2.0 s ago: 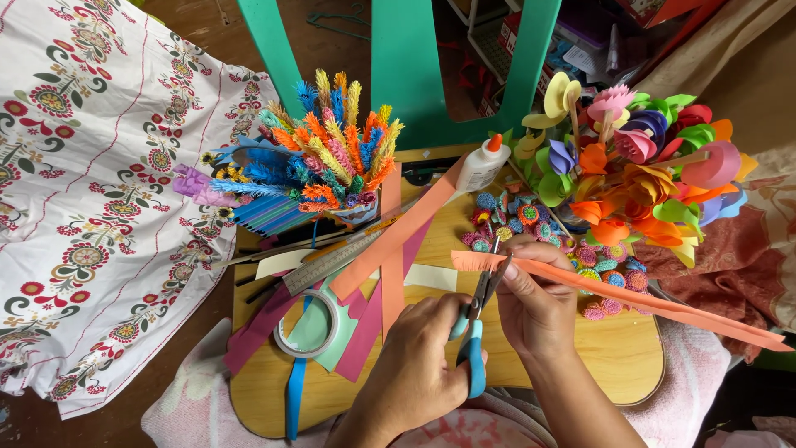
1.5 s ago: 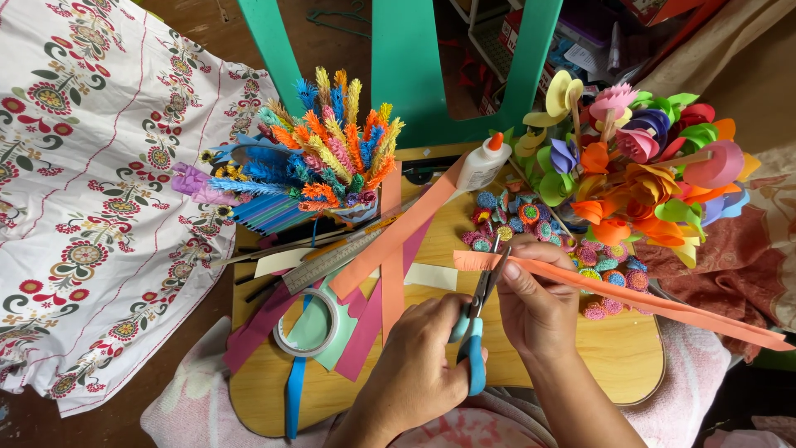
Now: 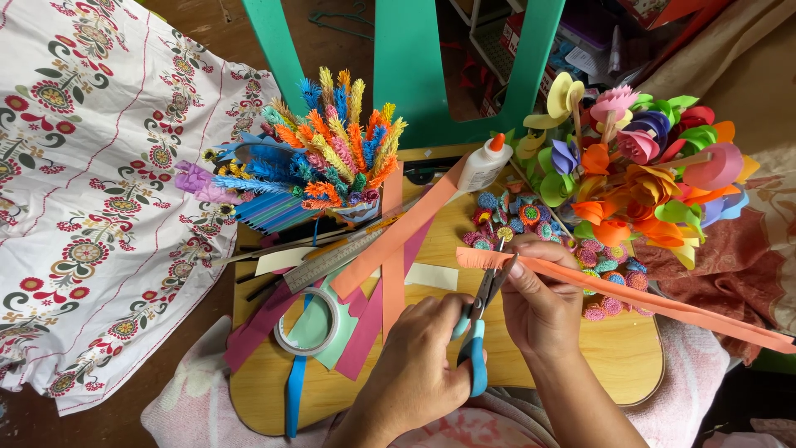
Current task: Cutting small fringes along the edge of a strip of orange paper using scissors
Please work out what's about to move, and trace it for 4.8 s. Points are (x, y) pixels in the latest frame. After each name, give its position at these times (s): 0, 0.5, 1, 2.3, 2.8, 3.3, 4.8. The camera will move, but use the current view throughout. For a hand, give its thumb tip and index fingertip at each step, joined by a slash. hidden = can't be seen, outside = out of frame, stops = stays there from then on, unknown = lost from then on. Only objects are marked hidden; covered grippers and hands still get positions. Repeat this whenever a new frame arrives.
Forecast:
blue-handled scissors: (478, 311) (475, 310) (475, 310) (466, 320) (455, 322) (472, 304) (472, 300)
left hand: (467, 355)/(475, 316) (476, 347)/(475, 324) (474, 345)/(474, 328) (480, 369)/(468, 302) (459, 364)/(452, 322) (475, 342)/(477, 288) (464, 340)/(478, 300)

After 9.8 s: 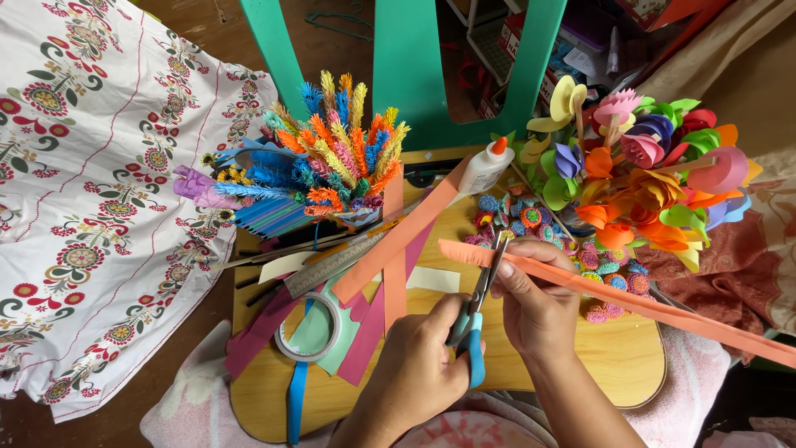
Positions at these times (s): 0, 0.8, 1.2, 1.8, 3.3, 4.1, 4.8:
fringed orange paper strip: (611, 296) (603, 287) (606, 290) (604, 288) (596, 287) (598, 282) (597, 278)

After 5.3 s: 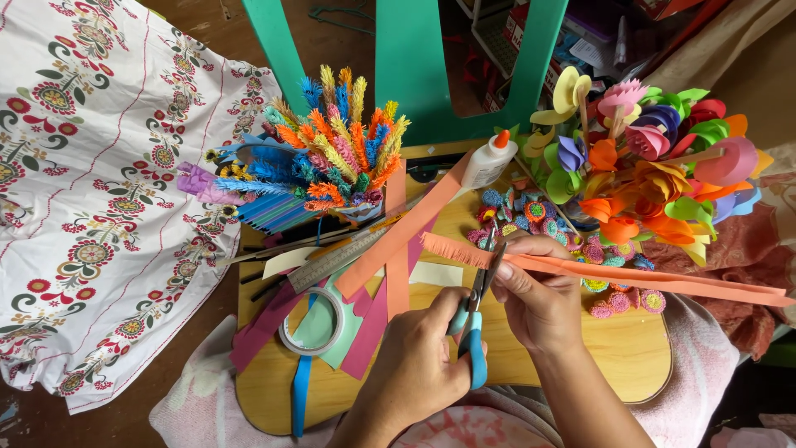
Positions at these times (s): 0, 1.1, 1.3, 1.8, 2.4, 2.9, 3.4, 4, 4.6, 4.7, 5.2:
left hand: (475, 347)/(471, 316) (474, 365)/(482, 318) (470, 364)/(479, 313) (475, 344)/(474, 312) (471, 342)/(473, 315) (478, 350)/(474, 323) (480, 352)/(474, 325) (471, 347)/(474, 322) (468, 337)/(472, 310) (468, 340)/(473, 307) (472, 334)/(473, 304)

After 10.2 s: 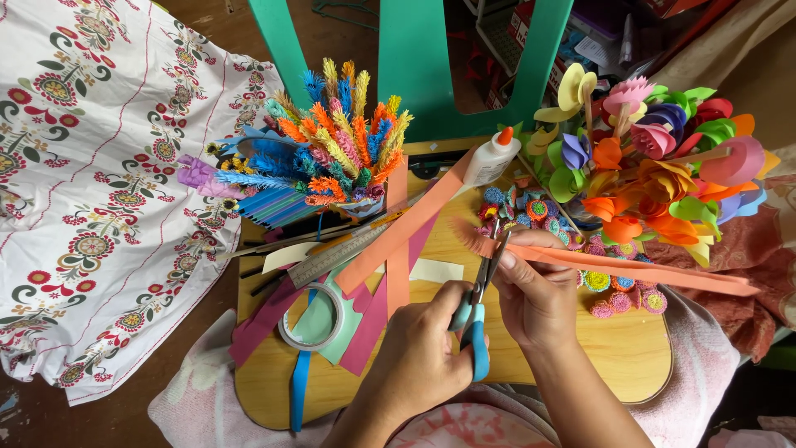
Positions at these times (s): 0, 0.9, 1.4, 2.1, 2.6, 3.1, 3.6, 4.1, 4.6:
left hand: (475, 338)/(475, 307) (460, 334)/(468, 303) (461, 337)/(469, 306) (464, 352)/(472, 299) (470, 352)/(477, 310) (477, 348)/(479, 309) stops

